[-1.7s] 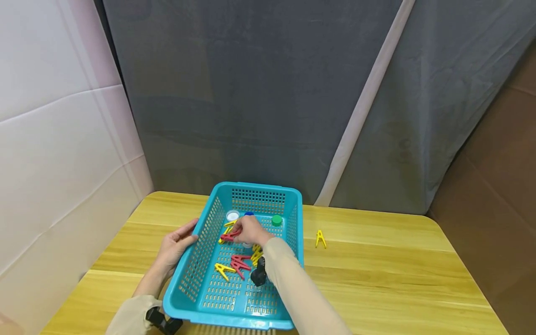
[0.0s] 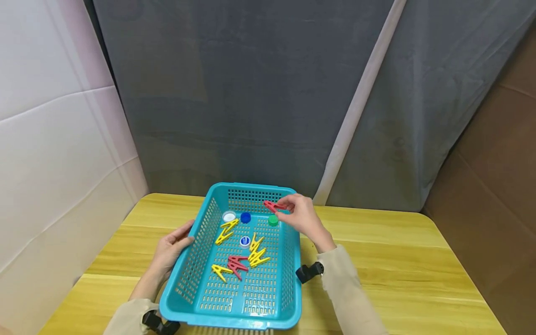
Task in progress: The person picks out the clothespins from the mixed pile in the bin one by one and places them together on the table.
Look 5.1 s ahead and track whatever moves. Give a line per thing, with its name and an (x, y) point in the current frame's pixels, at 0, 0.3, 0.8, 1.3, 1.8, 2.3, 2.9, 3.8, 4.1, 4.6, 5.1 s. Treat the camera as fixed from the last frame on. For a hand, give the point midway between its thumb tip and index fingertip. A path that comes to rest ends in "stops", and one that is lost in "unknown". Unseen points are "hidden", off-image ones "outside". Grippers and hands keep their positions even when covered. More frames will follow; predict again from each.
red clothespin: (273, 207) (290, 207) (314, 212) (331, 219) (336, 228) (337, 235) (334, 236) stops
right hand: (266, 209) (282, 210) (305, 215) (322, 221) (326, 230) (326, 237) (321, 239) (317, 240) (319, 229) (308, 208) (280, 195)

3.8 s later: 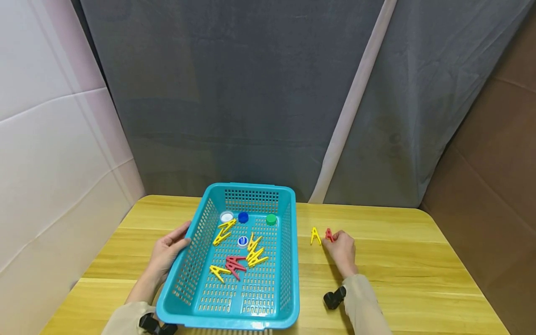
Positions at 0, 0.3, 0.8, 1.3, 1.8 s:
right hand: (316, 239) (317, 228) (305, 207) (277, 194) (245, 200)

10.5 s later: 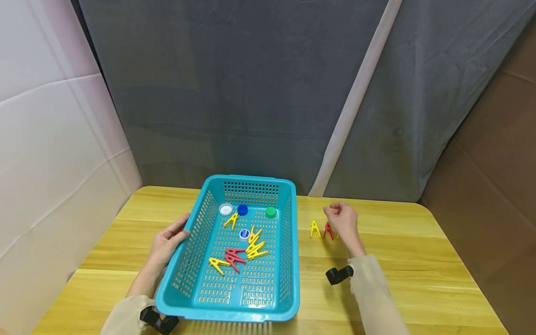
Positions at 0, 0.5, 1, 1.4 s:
right hand: (315, 208) (290, 192) (259, 189) (242, 192)

